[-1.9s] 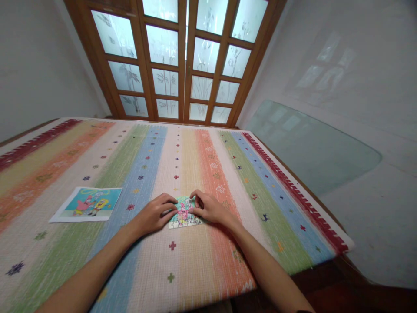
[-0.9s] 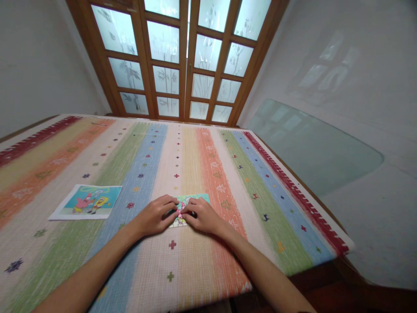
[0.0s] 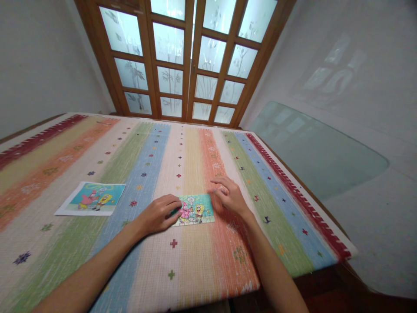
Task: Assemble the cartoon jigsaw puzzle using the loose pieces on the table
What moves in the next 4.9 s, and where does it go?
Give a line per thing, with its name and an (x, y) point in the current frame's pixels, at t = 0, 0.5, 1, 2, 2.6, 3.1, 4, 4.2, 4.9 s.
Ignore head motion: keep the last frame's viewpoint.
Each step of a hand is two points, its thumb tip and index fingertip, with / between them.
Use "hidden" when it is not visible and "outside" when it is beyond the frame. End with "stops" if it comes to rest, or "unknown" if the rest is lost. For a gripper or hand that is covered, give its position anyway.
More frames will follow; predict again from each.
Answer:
left hand: (181, 212)/(185, 209) (175, 222)/(180, 191) (174, 222)/(180, 190) (173, 222)/(179, 189) (175, 222)/(179, 190) (175, 222)/(180, 191) (183, 215)/(183, 193) (184, 213)/(183, 192) (177, 198)/(180, 184)
right hand: (213, 189)/(209, 184) (212, 221)/(208, 192) (208, 224)/(206, 194) (209, 225)/(208, 194) (208, 225)/(207, 194) (207, 225)/(205, 194) (205, 224)/(204, 194) (202, 217)/(202, 194) (204, 197)/(203, 193)

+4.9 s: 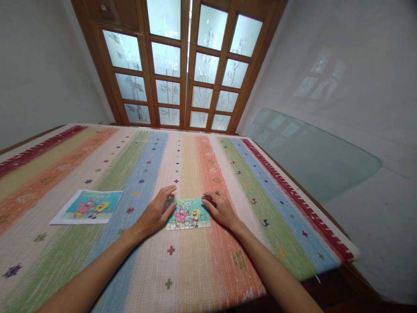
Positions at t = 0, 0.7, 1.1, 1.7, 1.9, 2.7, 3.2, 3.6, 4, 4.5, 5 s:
printed cartoon reference picture: (89, 207) (89, 207) (89, 207) (95, 204) (102, 200) (137, 186) (176, 187) (185, 190) (189, 186) stops
left hand: (174, 203)/(177, 189) (139, 181)/(141, 173) unknown
right hand: (202, 201)/(201, 198) (206, 199)/(203, 194) (209, 193)/(206, 192) (210, 193)/(206, 194) (209, 194)/(206, 197) (207, 198)/(204, 200) (203, 199)/(199, 192) (200, 192)/(196, 181) (205, 187)/(202, 183) (205, 189)/(201, 183) (204, 193)/(198, 192)

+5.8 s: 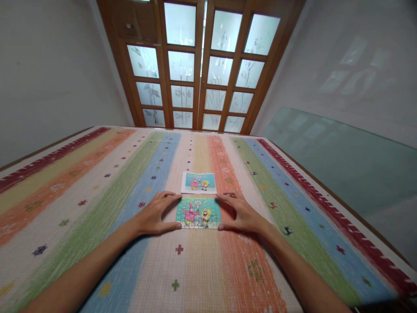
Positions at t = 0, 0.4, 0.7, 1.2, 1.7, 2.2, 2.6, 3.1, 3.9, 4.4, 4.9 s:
left hand: (179, 225)/(182, 198) (181, 225)/(183, 198) (179, 225)/(182, 198) (179, 226)/(185, 199) (183, 228)/(191, 205) (189, 226)/(201, 215) (184, 224)/(196, 213) (185, 222)/(193, 206) (190, 214)/(195, 200) (190, 216)/(192, 200) (186, 219)/(190, 201)
right hand: (218, 230)/(214, 197) (215, 231)/(211, 195) (217, 231)/(212, 192) (217, 231)/(212, 194) (210, 229)/(203, 208) (208, 231)/(196, 219) (215, 226)/(204, 213) (215, 225)/(210, 204) (204, 222)/(196, 212) (203, 227)/(193, 212) (210, 224)/(207, 198)

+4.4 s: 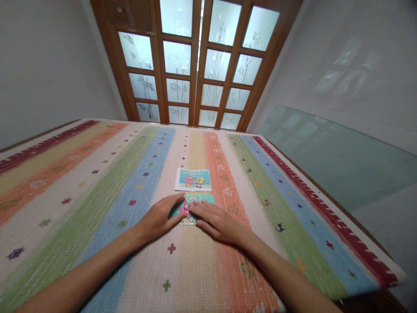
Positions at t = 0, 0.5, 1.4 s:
left hand: (184, 213)/(186, 197) (179, 217)/(184, 198) (174, 213)/(179, 194)
right hand: (197, 225)/(188, 209) (204, 222)/(202, 195) (212, 220)/(208, 200)

